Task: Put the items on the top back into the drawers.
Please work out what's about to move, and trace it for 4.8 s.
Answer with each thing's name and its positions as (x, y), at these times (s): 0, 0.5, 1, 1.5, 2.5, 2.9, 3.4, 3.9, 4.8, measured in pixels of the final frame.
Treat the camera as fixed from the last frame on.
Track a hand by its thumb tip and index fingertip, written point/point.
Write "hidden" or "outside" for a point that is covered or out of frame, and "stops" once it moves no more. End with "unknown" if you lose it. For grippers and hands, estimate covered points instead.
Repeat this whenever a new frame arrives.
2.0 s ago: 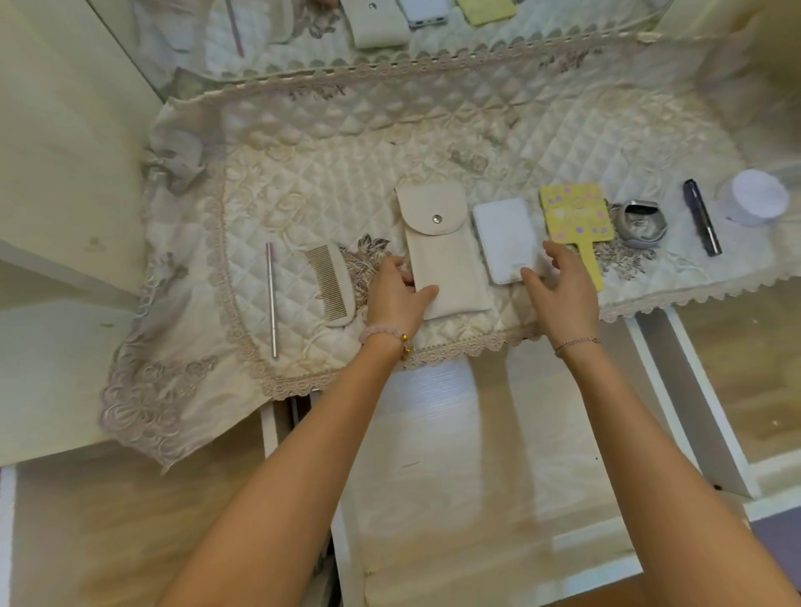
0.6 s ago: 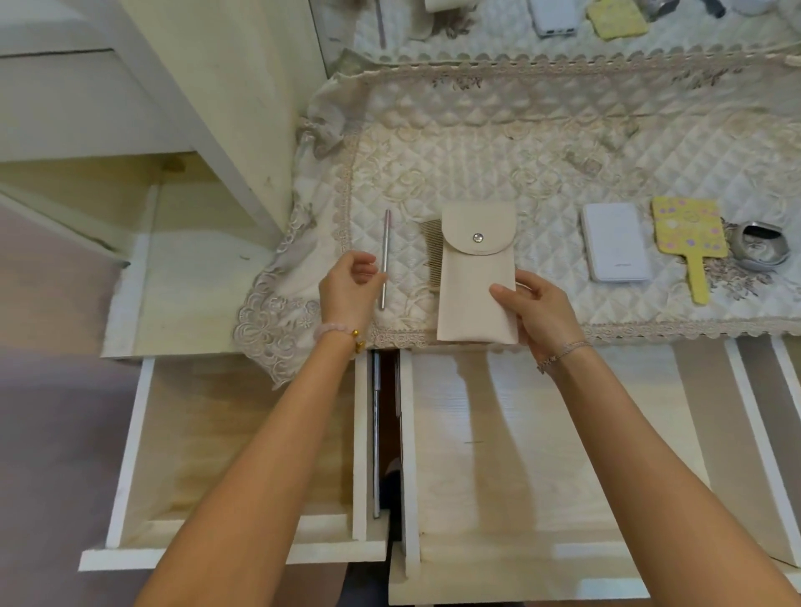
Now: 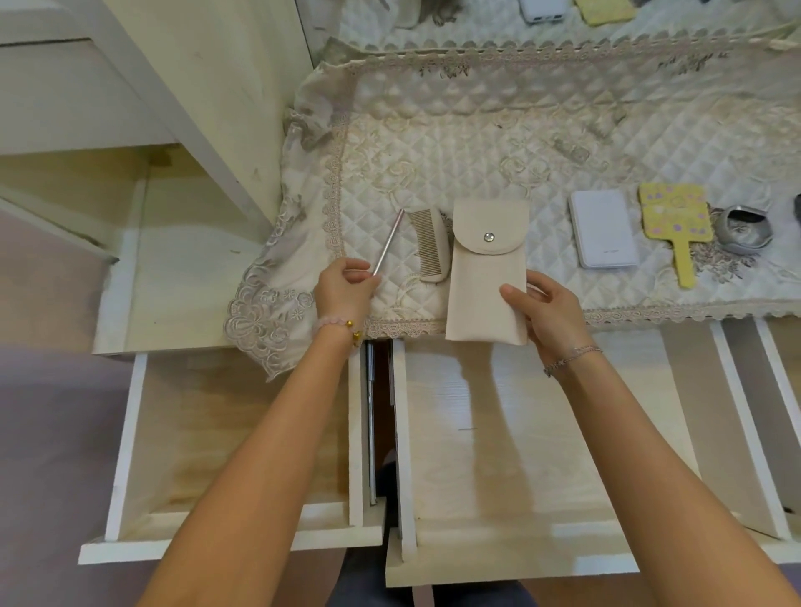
cream snap pouch: (488, 272) (500, 349) (537, 426) (517, 428) (509, 423) stops
thin silver makeup pencil: (387, 247) (392, 348) (457, 430) (453, 424) (453, 434) stops
left hand: (376, 278)/(370, 268) (393, 371)/(388, 359) (462, 456)/(457, 437) (455, 448)/(452, 435) (456, 455)/(446, 436) (493, 466)/(486, 430) (629, 467)/(602, 415) (785, 411)/(747, 362) outside
right hand: (502, 288)/(506, 270) (515, 369)/(521, 351) (553, 446)/(557, 424) (534, 442)/(535, 428) (546, 439)/(557, 404) (610, 452)/(625, 406) (731, 481)/(757, 433) outside outside

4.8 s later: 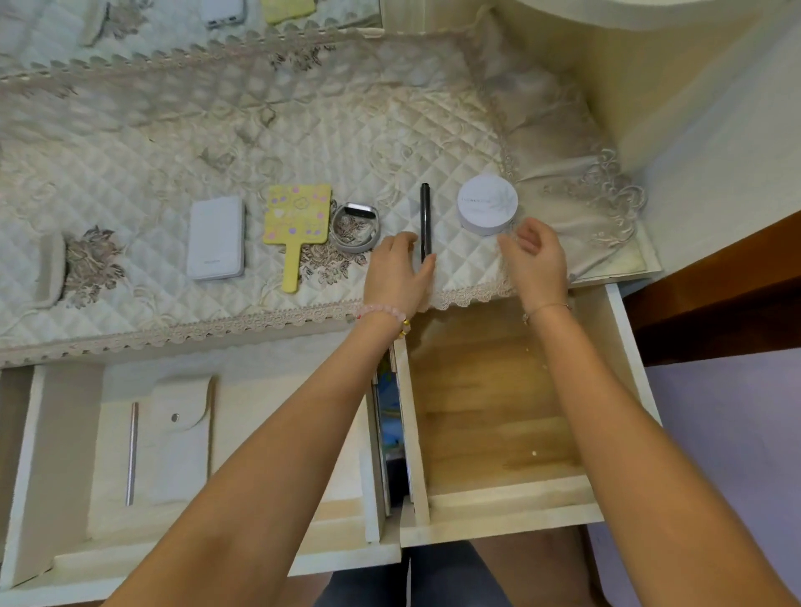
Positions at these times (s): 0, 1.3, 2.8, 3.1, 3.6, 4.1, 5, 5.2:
black cosmetic pen: (425, 221) (407, 236) (246, 438) (225, 446) (251, 429) (262, 424) (259, 434) (259, 434)
round white jar: (487, 204) (468, 217) (301, 424) (273, 438) (296, 430) (307, 422) stops
left hand: (432, 255)/(416, 239) (405, 264)/(398, 257) (241, 476)/(243, 455) (216, 477)/(220, 461) (248, 456)/(247, 446) (261, 455)/(253, 451) (163, 454)/(158, 420) (142, 451)/(122, 413)
right hand: (500, 234)/(525, 219) (470, 232)/(499, 211) (315, 440)/(328, 416) (279, 453)/(297, 433) (303, 445)/(316, 430) (313, 435)/(327, 421) (258, 424)/(269, 379) (230, 425)/(242, 376)

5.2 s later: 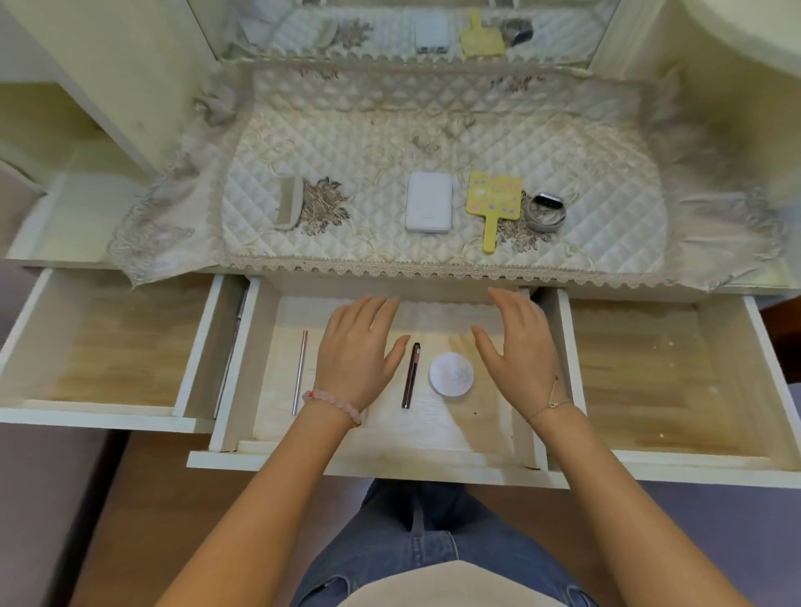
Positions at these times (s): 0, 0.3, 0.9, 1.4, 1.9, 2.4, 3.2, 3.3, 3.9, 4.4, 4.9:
white power bank: (429, 202) (429, 202) (429, 202) (429, 202) (429, 202) (431, 201) (422, 240) (411, 256) (280, 341) (91, 387) (20, 373)
smartwatch with grey band: (544, 212) (544, 212) (544, 212) (544, 212) (544, 212) (545, 211) (535, 248) (517, 259) (364, 316) (185, 362) (135, 355)
left hand: (401, 338)/(389, 305) (415, 323)/(398, 286) (362, 304)/(342, 272) (379, 259)/(372, 229) (431, 215)/(404, 204) (438, 216)/(409, 211) (413, 260)/(400, 250) (402, 276)/(389, 266) (275, 368)/(263, 354) (83, 412)/(74, 397) (13, 394)/(5, 383)
right hand: (478, 328)/(491, 293) (489, 322)/(505, 281) (437, 293)/(450, 254) (447, 268)/(468, 236) (528, 235)/(545, 226) (548, 212)/(553, 228) (542, 257)/(553, 255) (525, 269)/(532, 264) (375, 327)/(380, 316) (189, 370)/(212, 355) (136, 360)/(163, 347)

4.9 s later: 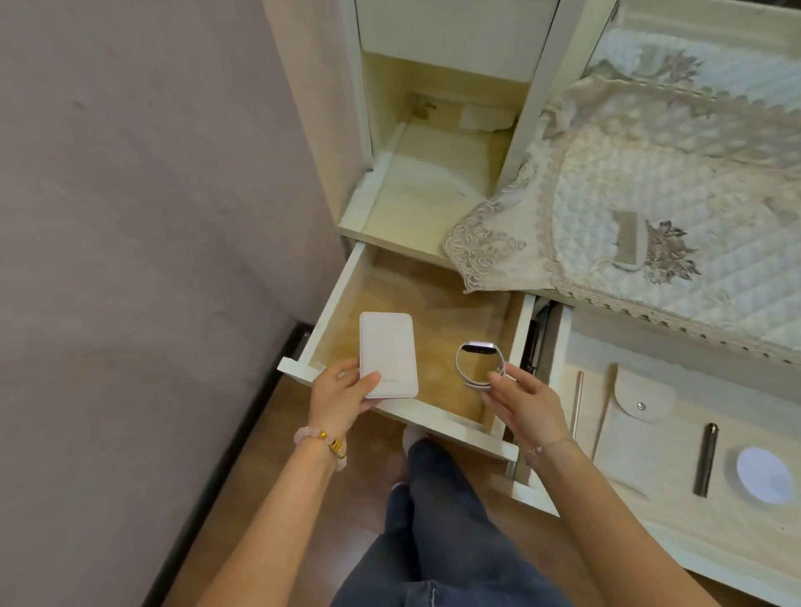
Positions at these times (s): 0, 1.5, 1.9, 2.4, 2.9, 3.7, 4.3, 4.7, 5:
white power bank: (388, 355) (390, 325) stops
smartwatch with grey band: (481, 365) (441, 341) stops
left hand: (377, 374)/(367, 360) (374, 331)/(370, 323) (376, 322)/(374, 313) (402, 278)/(404, 252) (486, 332)/(496, 292) (772, 520)/(761, 458) (767, 370)/(751, 329) (752, 334)/(735, 303) (762, 328)/(744, 296)
right hand: (491, 375)/(497, 363) (448, 351)/(458, 346) (454, 346)/(466, 341) (485, 301)/(511, 275) (587, 394)/(631, 371) outside outside outside outside

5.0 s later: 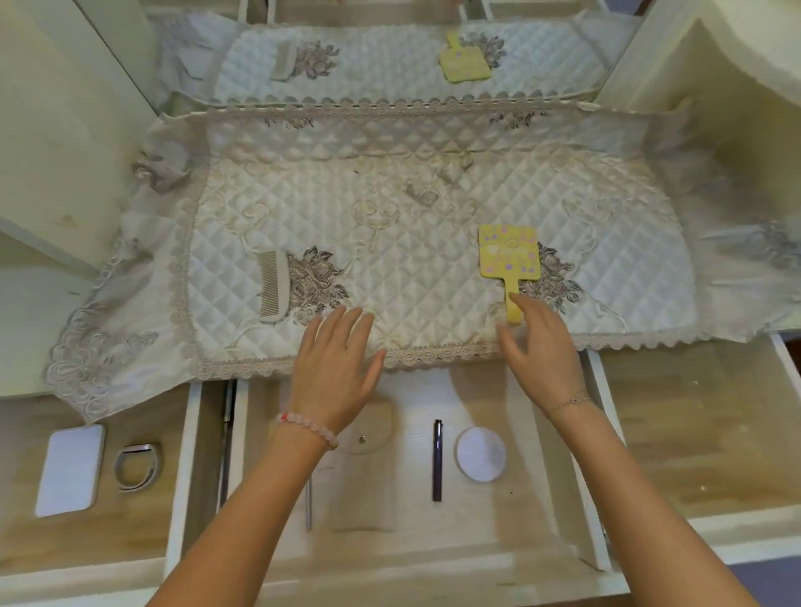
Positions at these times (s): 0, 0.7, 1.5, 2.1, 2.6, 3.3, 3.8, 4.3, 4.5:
yellow hand mirror: (509, 255) (508, 255) (429, 263) (458, 293) (570, 361) (753, 427) (722, 416) (695, 400) (684, 400)
cream comb: (273, 285) (273, 285) (275, 279) (323, 302) (442, 376) (666, 455) (667, 433) (648, 423) (639, 427)
left hand: (377, 353)/(362, 322) (377, 336)/(357, 319) (295, 296)/(261, 294) (319, 332)/(303, 321) (429, 412)/(432, 400) (683, 494)/(663, 475) (679, 468)/(664, 451) (655, 457)/(655, 439) (647, 461)/(641, 445)
right hand: (499, 326)/(510, 295) (502, 297)/(511, 305) (416, 311)/(423, 308) (441, 348)/(450, 342) (553, 429)/(558, 418) (774, 491)/(765, 478) (744, 466)/(735, 457) (720, 444)/(713, 437) (711, 446)/(704, 439)

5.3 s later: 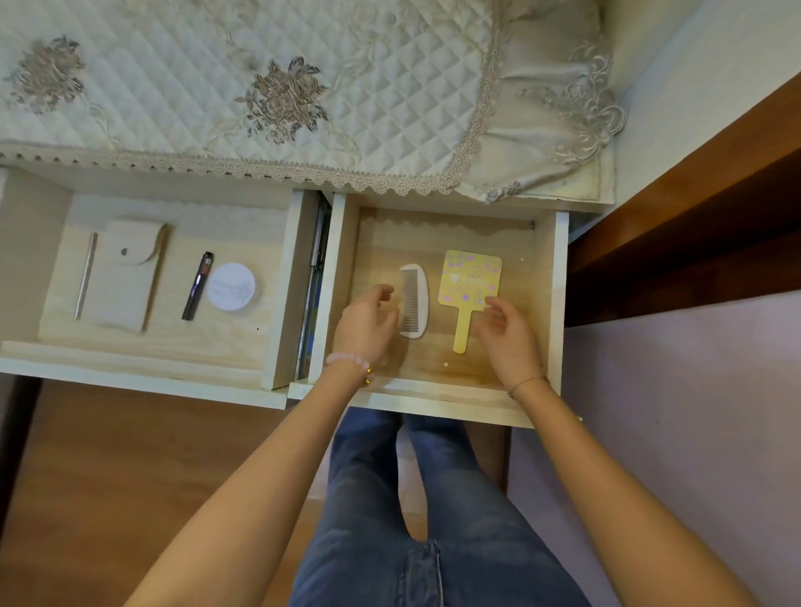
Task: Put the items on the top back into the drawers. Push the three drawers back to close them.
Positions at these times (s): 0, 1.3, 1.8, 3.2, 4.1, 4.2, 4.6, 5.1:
small white drawer with wooden bottom: (438, 300) (438, 300) (438, 300) (438, 297) (454, 237) (461, 223) (484, 218) (439, 199)
left hand: (395, 306)/(391, 287) (352, 230)/(350, 186) (342, 256)/(359, 215) (366, 282)/(384, 249) (392, 181)/(410, 147) (394, 181)/(410, 147) (393, 181)/(409, 148) (351, 203)/(366, 162)
right hand: (476, 321)/(484, 297) (453, 274)/(487, 231) (419, 336)/(461, 312) (485, 413)/(460, 375) (488, 270)/(468, 251) (496, 252)/(472, 231) (502, 239)/(476, 212) (477, 228)/(470, 213)

